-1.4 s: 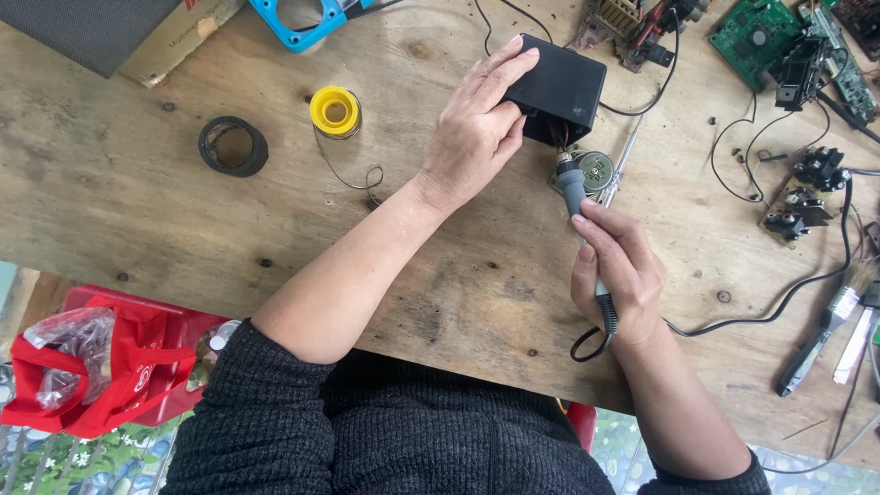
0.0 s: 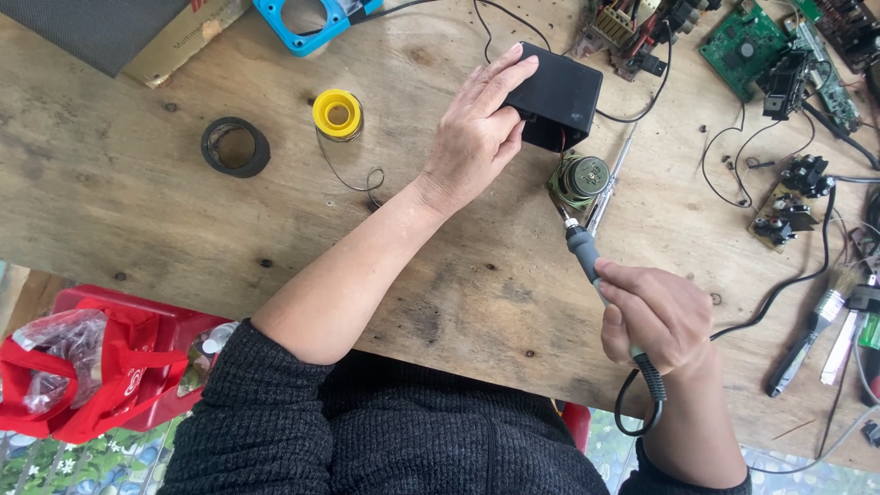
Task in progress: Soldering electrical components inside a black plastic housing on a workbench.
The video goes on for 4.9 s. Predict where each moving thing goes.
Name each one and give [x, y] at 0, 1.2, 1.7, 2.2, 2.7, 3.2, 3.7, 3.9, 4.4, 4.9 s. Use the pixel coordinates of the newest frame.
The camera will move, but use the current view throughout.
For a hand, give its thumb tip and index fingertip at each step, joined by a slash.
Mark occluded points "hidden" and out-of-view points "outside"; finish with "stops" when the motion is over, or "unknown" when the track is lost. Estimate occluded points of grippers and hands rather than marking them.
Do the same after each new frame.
grey soldering iron: [594, 268] [590, 231] [582, 213] stops
right hand: [619, 303]/[604, 293] [614, 276]/[603, 258] [600, 245]/[585, 231] [593, 248]/[580, 233] [597, 247]/[583, 232] [600, 246]/[587, 231] [597, 247]/[583, 232] stops

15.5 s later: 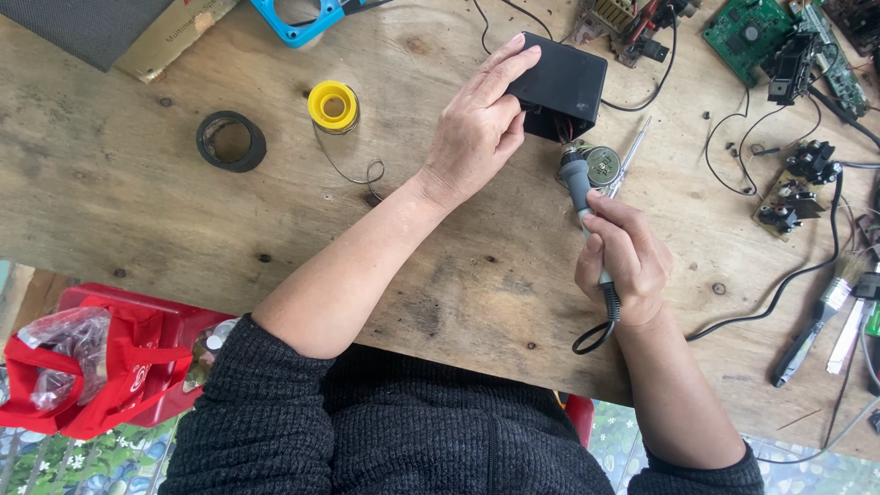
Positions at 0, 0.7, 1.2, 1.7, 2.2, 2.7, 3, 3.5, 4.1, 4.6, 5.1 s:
right hand: [599, 234]/[588, 222] [600, 235]/[588, 223] [604, 241]/[592, 225] [599, 235]/[587, 223] [600, 235]/[588, 223] [599, 234]/[587, 222] [599, 238]/[588, 225] [593, 235]/[581, 223] [583, 234]/[561, 218] stops

